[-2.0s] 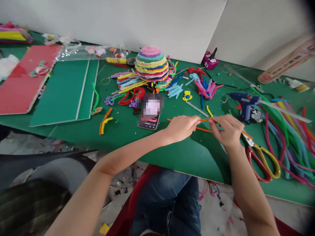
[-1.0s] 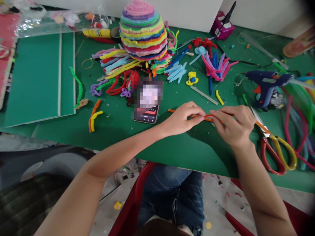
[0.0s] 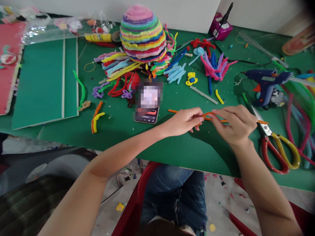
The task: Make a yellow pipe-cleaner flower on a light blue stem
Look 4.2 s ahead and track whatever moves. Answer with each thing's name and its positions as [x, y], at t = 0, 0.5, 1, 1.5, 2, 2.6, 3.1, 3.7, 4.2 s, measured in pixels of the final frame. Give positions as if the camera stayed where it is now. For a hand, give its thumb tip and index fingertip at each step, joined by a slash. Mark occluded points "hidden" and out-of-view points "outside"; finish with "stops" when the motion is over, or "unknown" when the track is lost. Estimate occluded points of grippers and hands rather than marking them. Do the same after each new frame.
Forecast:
orange pipe cleaner: [211, 113] [211, 112] [222, 115] [228, 116] [232, 121] [232, 121] [237, 121] [250, 121] [250, 121]
orange pipe cleaner: [212, 120] [212, 120] [212, 120] [212, 120] [212, 120] [212, 120] [207, 117] [213, 106] [213, 106]
yellow pipe-cleaner flower with blue center: [191, 80] [191, 80] [191, 80] [191, 80] [190, 83] [205, 98] [197, 133] stops
small yellow pipe-cleaner coil: [191, 75] [191, 75] [191, 75] [191, 75] [191, 78] [216, 95] [216, 122] [207, 115] [202, 115]
left hand: [205, 119]/[202, 123] [208, 117]/[203, 124] [203, 112]/[204, 120] [193, 116]/[199, 113] [189, 117]/[196, 116] [198, 105]/[198, 93] [199, 130]/[203, 127] [199, 136]/[198, 135] [204, 136]/[200, 127]
right hand: [210, 115]/[211, 113] [213, 113]/[214, 112] [220, 117]/[214, 117] [211, 89]/[205, 88] [189, 87]/[190, 76] [203, 102]/[207, 97] [210, 116]/[208, 119] [202, 112]/[200, 108] [201, 113]/[200, 111]

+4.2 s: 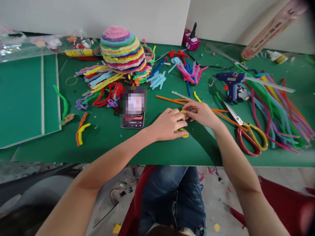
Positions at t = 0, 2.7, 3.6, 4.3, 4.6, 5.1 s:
yellow pipe-cleaner flower with blue center: [184, 132] [187, 117] [180, 117] [177, 122] [178, 121] [180, 122]
long light blue pipe cleaner: hidden [260, 94] [179, 129] [178, 129] [179, 126] [179, 130]
left hand: [188, 133]/[185, 126] [188, 119]/[184, 116] [182, 121]/[180, 115] [179, 111]/[176, 115] [184, 110]/[181, 114] [182, 123]/[179, 114]
right hand: [183, 113]/[183, 112] [232, 102]/[228, 108] [182, 113]/[185, 113] [177, 123]/[182, 121] [178, 121]/[184, 120] [186, 114]/[186, 112]

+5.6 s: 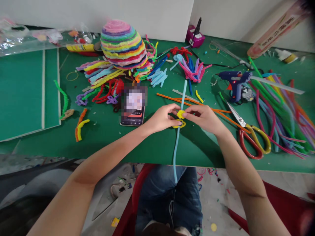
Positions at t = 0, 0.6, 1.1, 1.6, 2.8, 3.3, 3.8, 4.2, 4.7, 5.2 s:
yellow pipe-cleaner flower with blue center: [179, 124] [179, 127] [180, 128] [179, 125] [179, 115] [177, 115] [178, 117] [178, 116] [181, 112] [180, 105]
small yellow pipe-cleaner coil: [181, 114] [182, 113] [182, 115] [182, 113] [191, 109] [190, 116] stops
long light blue pipe cleaner: [178, 131] [178, 133] [178, 135] [176, 133] [178, 122] [179, 122] [178, 127] [176, 125] [178, 122] [178, 122]
blue hot glue gun: [235, 79] [235, 79] [235, 79] [235, 79] [235, 79] [235, 79] [248, 79] [221, 104] [226, 100] [218, 108]
left hand: [181, 124]/[181, 113] [183, 128]/[182, 113] [183, 129]/[184, 114] [182, 125]/[181, 111] [182, 117]/[181, 104] [181, 116]/[178, 108] [178, 121]/[179, 107] [177, 118]/[176, 105] [177, 113]/[180, 111] [172, 106]/[177, 107]
right hand: [182, 113]/[184, 116] [180, 115]/[187, 114] [182, 117]/[188, 113] [182, 113]/[192, 106] [191, 109]/[192, 108] [240, 91]/[254, 88] [232, 85]/[231, 86] [208, 111]/[213, 108] [208, 106]/[214, 108] [202, 113]/[209, 111]

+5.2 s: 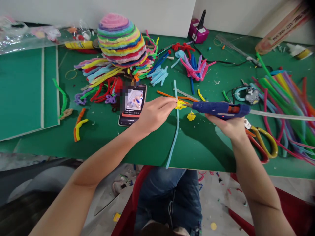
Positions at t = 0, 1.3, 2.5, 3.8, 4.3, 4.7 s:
yellow pipe-cleaner flower with blue center: [180, 105] [183, 109] [181, 96] [189, 119] [189, 116] [188, 121]
long light blue pipe cleaner: [178, 123] [178, 123] [187, 111] [186, 131] [175, 109] [168, 121]
blue hot glue gun: [221, 109] hidden [233, 84] stops
left hand: [172, 106]/[177, 107] [175, 107]/[177, 111] [178, 96]/[174, 98] [182, 117]/[180, 116] [184, 114]/[179, 113] [184, 128]/[185, 112]

